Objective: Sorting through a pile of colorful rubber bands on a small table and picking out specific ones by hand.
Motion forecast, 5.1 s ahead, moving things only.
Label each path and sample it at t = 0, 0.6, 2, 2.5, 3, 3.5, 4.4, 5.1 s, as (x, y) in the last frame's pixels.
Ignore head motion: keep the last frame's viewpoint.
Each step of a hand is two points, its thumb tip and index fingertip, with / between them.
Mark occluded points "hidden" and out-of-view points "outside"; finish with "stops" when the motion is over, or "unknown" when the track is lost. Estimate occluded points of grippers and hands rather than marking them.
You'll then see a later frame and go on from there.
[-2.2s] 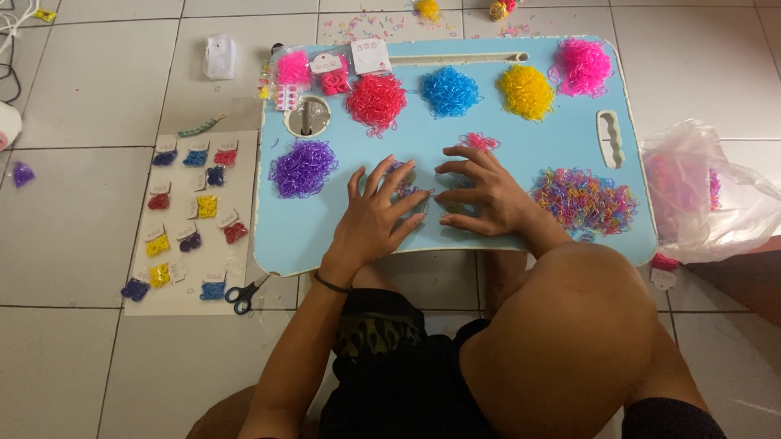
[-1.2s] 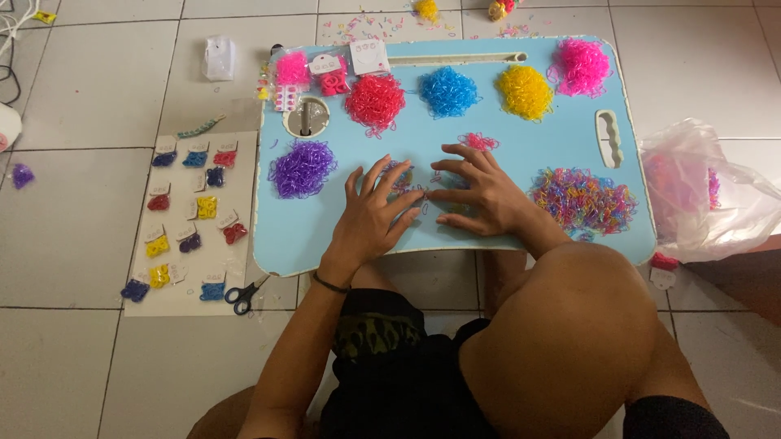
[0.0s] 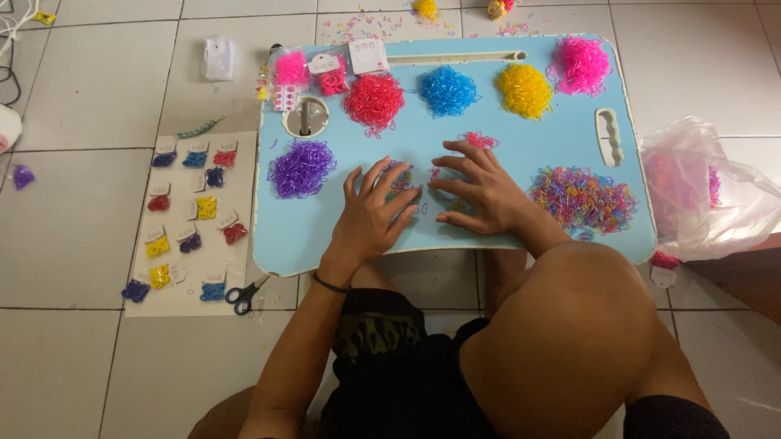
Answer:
small cluster of pink rubber bands: (434, 173) (434, 173) (437, 171) (437, 171) (441, 166) (441, 167) (441, 167) (446, 157)
right hand: (437, 219)/(428, 189) (437, 216)/(430, 193) (433, 212)/(429, 187) (434, 215)/(426, 192) (436, 209)/(427, 185) (437, 203)/(434, 189) (433, 214)/(424, 190) (441, 187)/(441, 169)

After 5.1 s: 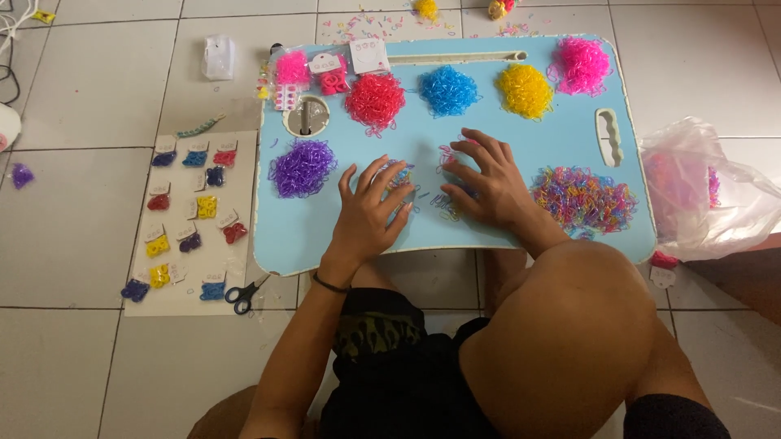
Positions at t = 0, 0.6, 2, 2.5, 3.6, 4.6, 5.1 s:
right hand: (441, 186)/(441, 167) (435, 223)/(428, 195) (435, 203)/(431, 179) (434, 215)/(421, 187) (436, 208)/(430, 187) (436, 227)/(422, 199) (436, 205)/(433, 180)

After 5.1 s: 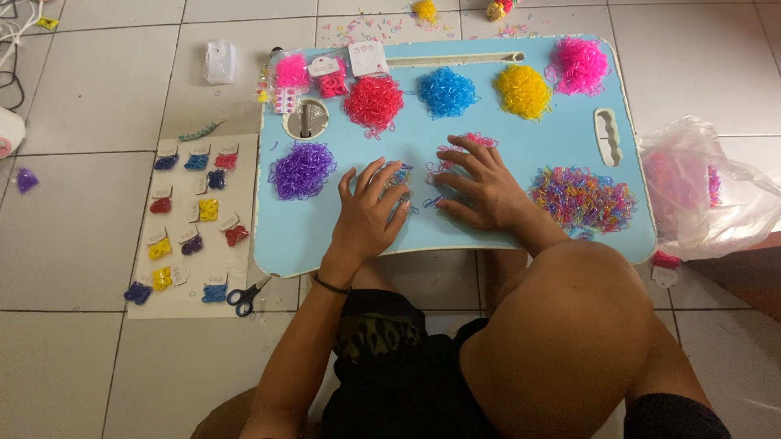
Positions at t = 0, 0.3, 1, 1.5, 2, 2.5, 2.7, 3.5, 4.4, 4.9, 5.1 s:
left hand: (408, 202)/(408, 190) (407, 201)/(408, 191) (414, 208)/(420, 191) (407, 203)/(414, 189) (416, 214)/(421, 206) (431, 207)/(426, 202) (436, 210)/(428, 208) (390, 207)/(389, 204) (430, 161)/(431, 163) (390, 185)/(391, 168) (398, 197)/(400, 187)
right hand: (436, 205)/(432, 181) (436, 207)/(432, 186) (437, 213)/(426, 183) (436, 220)/(425, 190) (441, 205)/(435, 189) (441, 199)/(439, 183) (442, 197)/(442, 181) (453, 174)/(450, 163) stops

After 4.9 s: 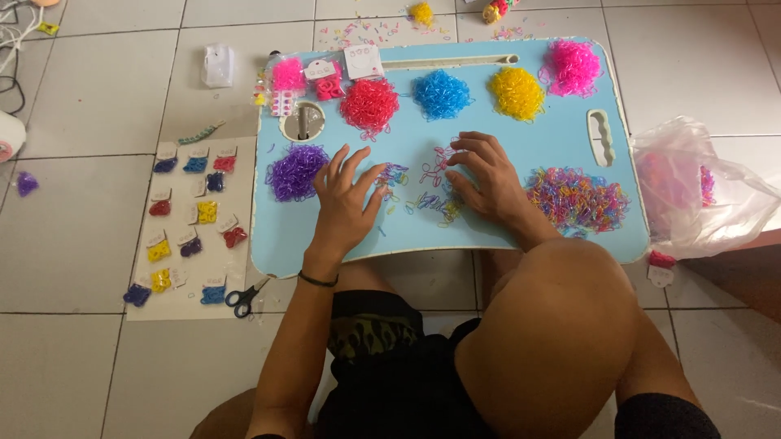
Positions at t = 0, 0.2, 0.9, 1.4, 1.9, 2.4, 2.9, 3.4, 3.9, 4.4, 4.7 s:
left hand: (384, 185)/(386, 169) (393, 197)/(395, 187) (383, 191)/(384, 185) (384, 186)/(380, 187) (382, 180)/(378, 180) (383, 177)/(388, 172) (420, 158)/(421, 143) (391, 183)/(385, 179) (393, 173)/(392, 176) (431, 164)/(433, 162) (436, 162)/(441, 156)

